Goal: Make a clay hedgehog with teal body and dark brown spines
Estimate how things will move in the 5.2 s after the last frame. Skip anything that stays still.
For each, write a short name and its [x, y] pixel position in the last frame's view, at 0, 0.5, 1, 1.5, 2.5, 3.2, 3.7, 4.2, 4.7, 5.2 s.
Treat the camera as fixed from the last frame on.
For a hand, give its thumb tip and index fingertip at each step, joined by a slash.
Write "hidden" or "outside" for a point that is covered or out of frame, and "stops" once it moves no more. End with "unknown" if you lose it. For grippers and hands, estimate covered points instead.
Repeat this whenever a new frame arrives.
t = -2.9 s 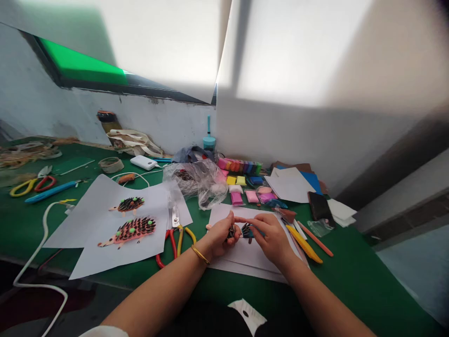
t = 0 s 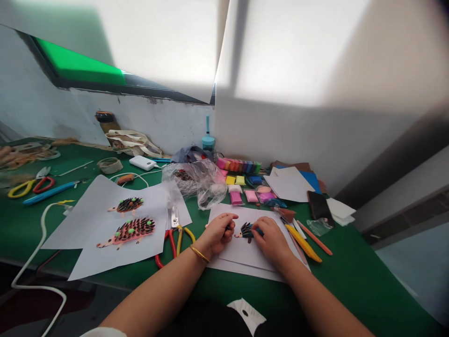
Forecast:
handful of dark sunflower seeds: [228, 227] [228, 227] [228, 228] [228, 227] [228, 227] [228, 227] [230, 231] [233, 235] stops
left hand: [236, 215]/[237, 216] [236, 215]/[237, 217] [236, 216]/[237, 217] [236, 215]/[237, 216] [236, 215]/[236, 217] [236, 215]/[237, 217] [231, 209]/[243, 222] [236, 213]/[243, 231] [238, 213]/[244, 231] [241, 218]/[243, 227]
right hand: [255, 230]/[253, 232] [254, 229]/[252, 232] [253, 228]/[251, 231] [258, 228]/[255, 229] [256, 233]/[249, 232] [256, 234]/[249, 231] [243, 230]/[237, 227] [240, 229]/[238, 234] [241, 229]/[239, 233] [247, 223]/[242, 223]

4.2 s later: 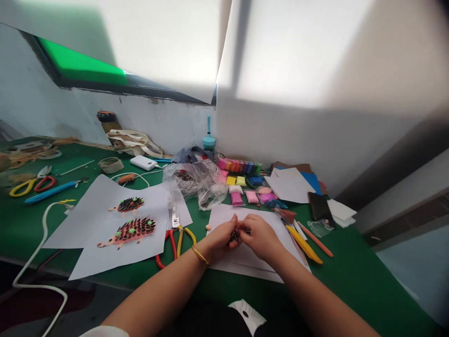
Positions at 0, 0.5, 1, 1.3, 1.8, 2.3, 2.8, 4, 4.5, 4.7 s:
handful of dark sunflower seeds: [234, 236] [235, 237] [232, 236] [228, 228] stops
dark sunflower seed: hidden hidden [242, 224] [258, 227] [253, 231] [251, 230] hidden [251, 233] hidden hidden
left hand: [237, 213]/[243, 232] [239, 213]/[244, 232] [242, 219]/[244, 228] [234, 213]/[238, 218] stops
right hand: [240, 230]/[238, 234] [241, 229]/[239, 234] [248, 224]/[243, 224] [262, 226]/[257, 228] [257, 235]/[252, 235] [255, 234]/[252, 232] [254, 234]/[250, 234] [254, 233]/[251, 235] stops

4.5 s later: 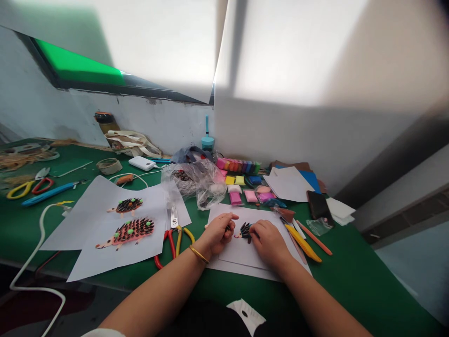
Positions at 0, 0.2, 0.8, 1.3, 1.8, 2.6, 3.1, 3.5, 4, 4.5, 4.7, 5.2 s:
dark sunflower seed: hidden hidden hidden hidden [242, 225] [253, 222] [251, 223] hidden hidden hidden hidden hidden
left hand: [234, 213]/[237, 218] [234, 213]/[237, 217] [232, 212]/[237, 217] [235, 211]/[243, 228] [243, 221]/[240, 228] [234, 213]/[234, 217] [234, 214]/[234, 217] [234, 213]/[235, 217] [229, 210]/[233, 216] [230, 208]/[239, 224] [231, 210]/[237, 227] [226, 208]/[235, 217]
right hand: [253, 232]/[251, 236] [253, 232]/[251, 236] [253, 232]/[250, 235] [236, 231]/[233, 233] [246, 222]/[245, 228] [256, 221]/[254, 226] [254, 221]/[253, 226] [252, 221]/[251, 225] [254, 219]/[250, 219] [233, 229]/[230, 228] [234, 230]/[232, 231] [261, 221]/[256, 219]

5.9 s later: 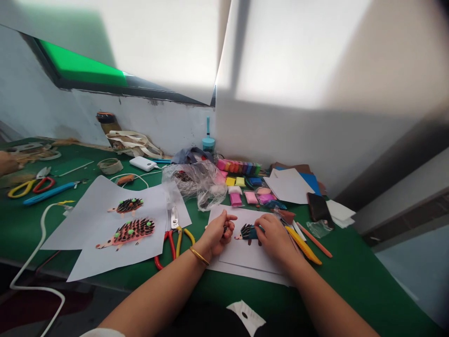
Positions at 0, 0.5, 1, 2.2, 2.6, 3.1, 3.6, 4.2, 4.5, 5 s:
left hand: [227, 209]/[235, 218] [227, 209]/[235, 218] [227, 209]/[235, 218] [228, 209]/[235, 217] [226, 209]/[234, 217] [224, 211]/[236, 213] [233, 208]/[240, 211] [229, 199]/[230, 204] [237, 207]/[237, 210] [237, 229]/[245, 223]
right hand: [258, 226]/[255, 228] [254, 225]/[253, 227] [254, 226]/[253, 229] [256, 229]/[251, 229] [261, 225]/[255, 217] [238, 226]/[234, 216] [253, 212]/[250, 217] [264, 216]/[261, 221] [264, 217]/[262, 221] [263, 226]/[251, 221]

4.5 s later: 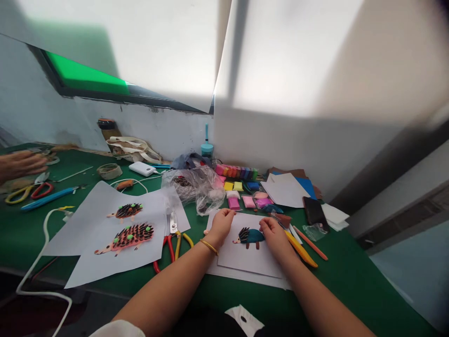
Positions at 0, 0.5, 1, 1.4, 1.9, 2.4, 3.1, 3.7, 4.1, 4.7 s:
left hand: [235, 212]/[235, 215] [236, 234]/[243, 227] [237, 235]/[245, 228] [237, 235]/[246, 229] [240, 235]/[247, 229] [241, 236]/[248, 229] [234, 233]/[244, 231] stops
right hand: [261, 221]/[259, 225] [261, 230]/[249, 225] [258, 233]/[245, 225] [258, 233]/[245, 227] [261, 232]/[250, 227] [260, 233]/[248, 228] [261, 237]/[249, 232] stops

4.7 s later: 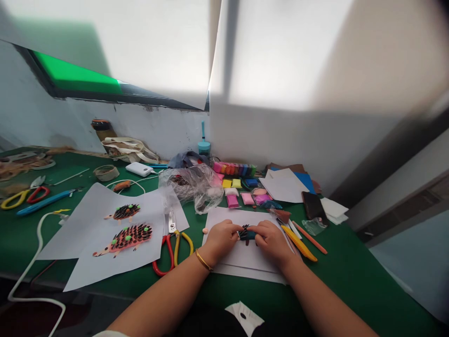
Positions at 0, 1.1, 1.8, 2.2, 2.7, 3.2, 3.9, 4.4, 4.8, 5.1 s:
left hand: [234, 232]/[243, 230] [236, 234]/[246, 232] [236, 234]/[247, 231] [236, 238]/[247, 237] [236, 238]/[246, 237] [235, 238]/[246, 236] [229, 233]/[231, 231] [230, 233]/[234, 230] stops

